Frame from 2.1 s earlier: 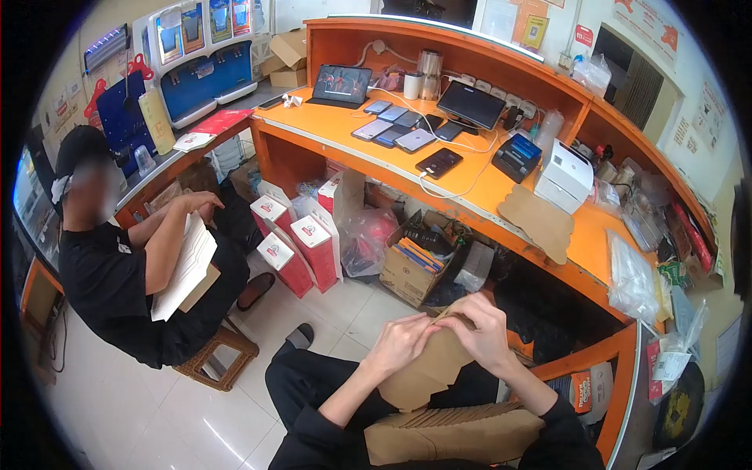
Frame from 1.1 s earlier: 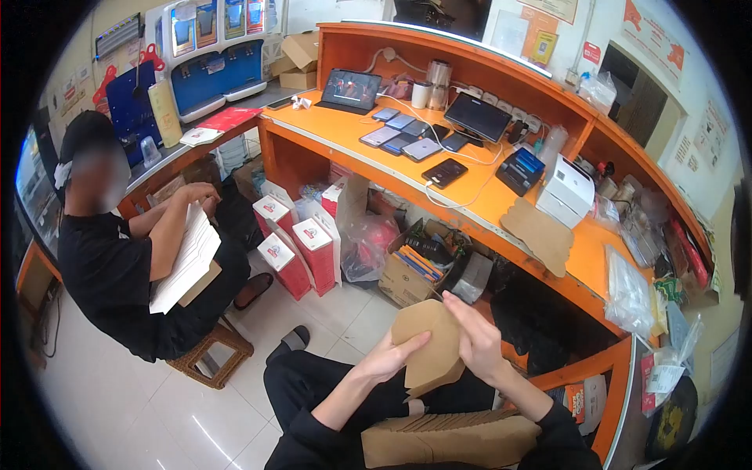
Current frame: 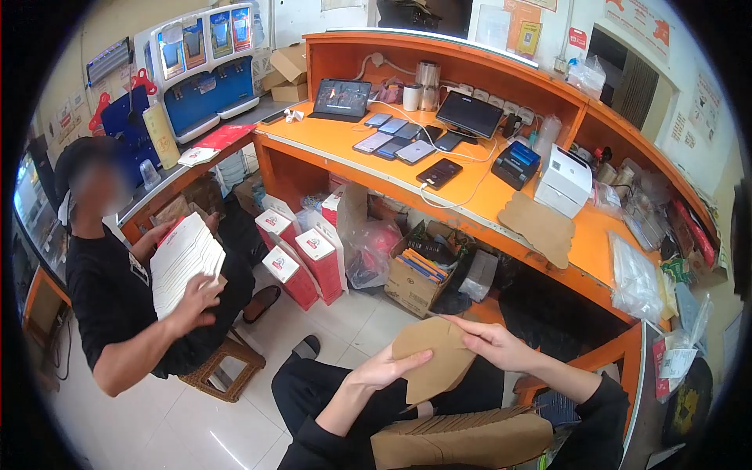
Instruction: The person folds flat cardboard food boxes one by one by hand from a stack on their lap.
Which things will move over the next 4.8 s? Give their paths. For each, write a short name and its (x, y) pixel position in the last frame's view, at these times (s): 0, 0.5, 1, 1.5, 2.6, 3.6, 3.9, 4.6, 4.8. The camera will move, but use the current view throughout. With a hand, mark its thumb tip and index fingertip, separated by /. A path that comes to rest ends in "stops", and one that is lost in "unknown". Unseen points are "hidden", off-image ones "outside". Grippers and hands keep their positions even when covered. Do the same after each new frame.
brown cardboard food box: (432, 356) (419, 331) (419, 324) (398, 291) (408, 303) (452, 335) (450, 373) (415, 335) (404, 338)
left hand: (430, 353)/(438, 333) (393, 312)/(406, 302) (411, 347)/(421, 329) (399, 352)/(396, 330) (411, 336)/(418, 327) (466, 404)/(467, 399) (402, 417)/(449, 388) (413, 364)/(412, 339) (429, 384)/(424, 359)
right hand: (463, 341)/(445, 320) (438, 376)/(424, 345) (454, 365)/(458, 352) (476, 323)/(481, 321) (459, 335)/(465, 330) (498, 345)/(468, 312) (478, 359)/(466, 350) (464, 364)/(471, 363) (458, 369)/(469, 364)

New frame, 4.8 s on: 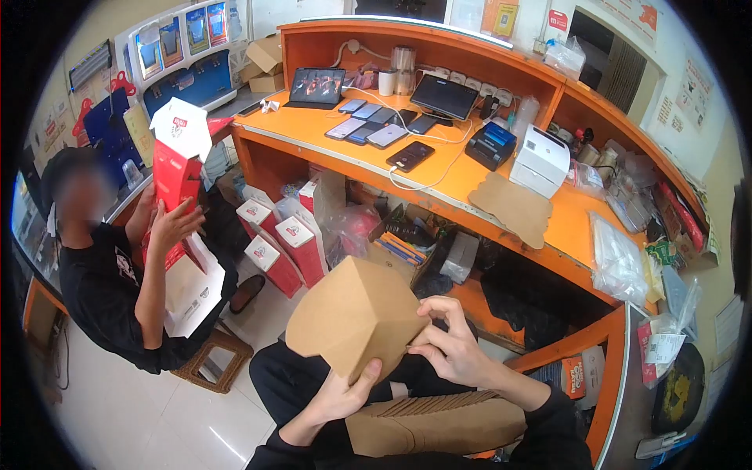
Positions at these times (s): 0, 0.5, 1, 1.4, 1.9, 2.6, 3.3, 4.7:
brown cardboard food box: (356, 317) (392, 348) (382, 379) (392, 388) (396, 400) (399, 340) (500, 349) (488, 420)
left hand: (380, 363)/(378, 338) (402, 387)/(400, 388) (368, 390)/(377, 360) (387, 388)/(394, 373) (386, 406)/(399, 386) (379, 390)/(327, 324) (502, 387)/(527, 380) (456, 447)/(470, 407)
right hand: (412, 349)/(422, 345) (411, 375)/(388, 342) (410, 363)/(388, 354) (427, 377)/(403, 375) (424, 385)/(399, 361) (420, 390)/(423, 298) (489, 392)/(484, 346) (471, 439)/(460, 429)

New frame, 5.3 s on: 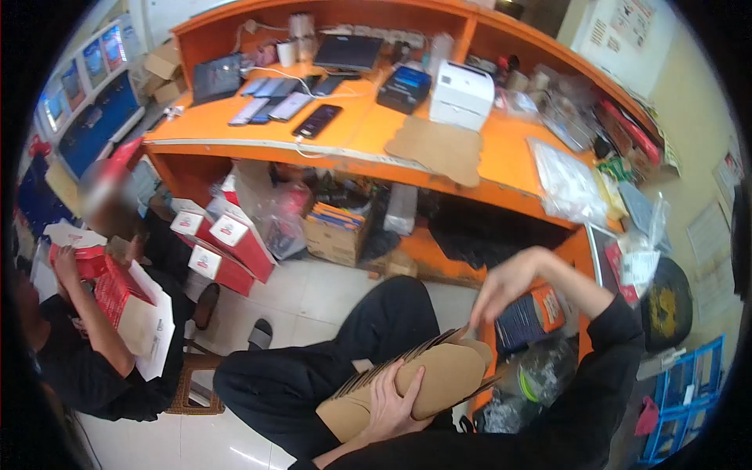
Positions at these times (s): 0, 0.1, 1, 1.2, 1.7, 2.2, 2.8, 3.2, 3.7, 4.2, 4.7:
brown cardboard food box: (436, 149) (436, 149) (428, 138) (421, 107) (257, 313) (308, 357) (270, 344) (278, 349) (331, 391) (336, 397) (287, 372)
stack of nested brown cardboard boxes: (402, 388) (396, 382) (384, 381) (378, 384) (369, 405) stops
left hand: (434, 411)/(424, 367) (433, 403)/(411, 359) (420, 386)/(405, 356) (414, 396)/(398, 359) (331, 328)/(295, 286) (322, 343)/(316, 326) (313, 375)/(243, 280) (312, 353)/(254, 284) (323, 360)/(312, 320) (325, 358)/(326, 358) (322, 369)/(324, 356)
right hand: (487, 319)/(471, 320) (464, 225)/(456, 224) (446, 161)/(445, 159) (467, 129)/(458, 121) (334, 324)/(330, 319) (310, 337)/(305, 326) (320, 350)/(316, 352) (318, 342)/(301, 295) (324, 343)/(319, 317) (335, 353)/(323, 345) (327, 365)/(321, 360)

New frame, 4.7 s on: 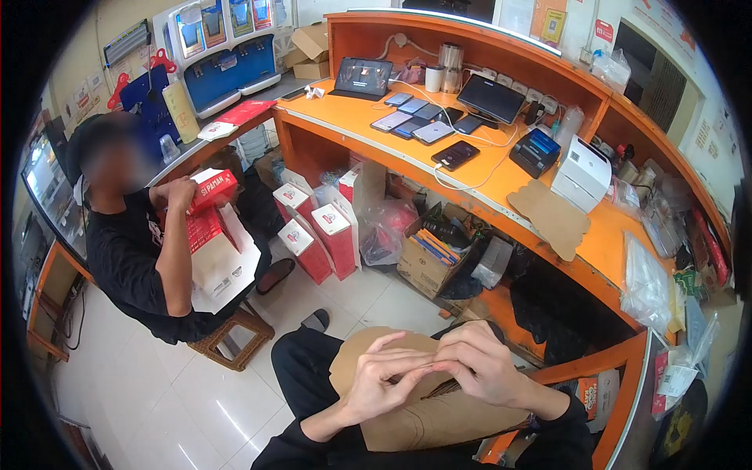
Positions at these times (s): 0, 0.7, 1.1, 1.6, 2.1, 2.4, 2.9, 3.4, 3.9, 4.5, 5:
brown cardboard food box: (394, 364) (387, 328) (399, 311) (400, 353) (374, 295) (377, 303) (404, 353) (392, 306) (397, 345) (392, 299) (400, 330)
left hand: (427, 372)/(435, 361) (336, 327)/(350, 321) (423, 334)/(405, 291) (423, 352)/(426, 334) (319, 296)/(340, 288) (344, 290)/(322, 269) (418, 333)/(413, 330) (384, 306)/(341, 270) (421, 341)/(427, 316) (352, 326)/(344, 304) (400, 343)/(399, 312)
right hand: (438, 369)/(440, 363) (426, 348)/(436, 304) (437, 332)/(439, 337) (428, 346)/(447, 339) (435, 330)/(431, 327) (428, 343)/(428, 340) (421, 336)/(426, 324) (437, 336)/(443, 341) (425, 338)/(434, 328) (426, 311)/(442, 258) (443, 315)/(430, 296)

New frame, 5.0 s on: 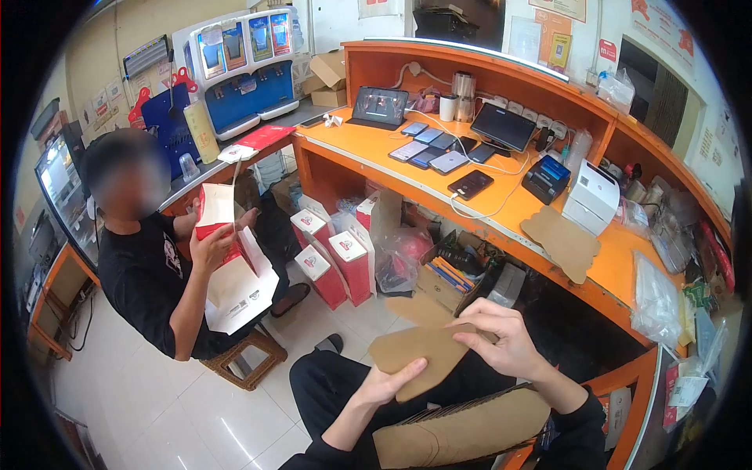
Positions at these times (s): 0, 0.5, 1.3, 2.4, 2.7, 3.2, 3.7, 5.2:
brown cardboard food box: (423, 350) (427, 367) (422, 376) (414, 352) (421, 360) (424, 347) (400, 337) (411, 365)
left hand: (421, 363)/(420, 334) (427, 370)/(428, 346) (418, 394)/(424, 365) (381, 363)/(401, 345) (389, 365)/(413, 350) (394, 399)/(403, 368) (405, 385)/(413, 369) (438, 413)/(443, 399)
right hand: (464, 336)/(453, 318) (470, 361)/(437, 346) (465, 375)/(446, 345) (437, 400)/(418, 397) (435, 419)/(431, 403) (455, 395)/(464, 384) (452, 371)/(459, 369) (460, 389)/(438, 326)

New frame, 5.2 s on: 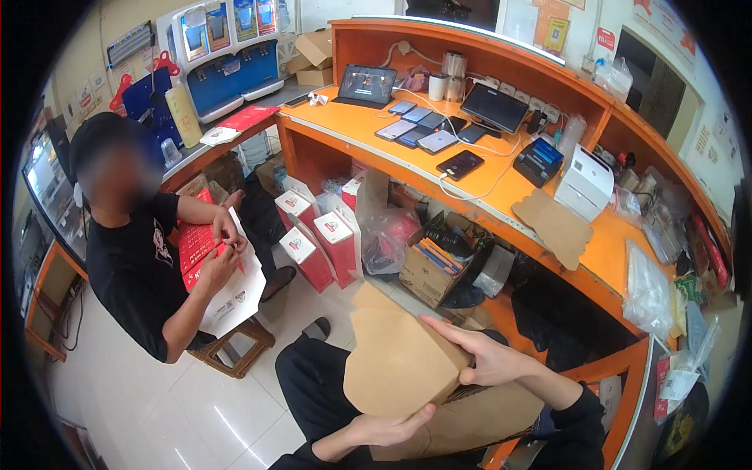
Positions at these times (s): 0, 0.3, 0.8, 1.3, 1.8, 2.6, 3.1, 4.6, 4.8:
brown cardboard food box: (399, 358) (426, 372) (399, 344) (390, 338) (389, 352) (444, 318) (417, 324) (434, 353) (434, 355)
left hand: (430, 409)/(434, 392) (437, 428)/(446, 405) (394, 388)/(404, 351) (401, 373)/(407, 353) (385, 379)/(405, 365) (401, 318)/(439, 311) (403, 324)/(418, 310) (430, 349)/(438, 336) (428, 352)/(438, 338)
right hand: (453, 386)/(428, 316) (440, 353)/(429, 342) (438, 391)/(444, 378) (439, 359)/(456, 359) (426, 390)/(434, 352) (463, 296)/(454, 290) (449, 296)/(436, 301) (464, 341)/(452, 341) (467, 347)/(454, 350)

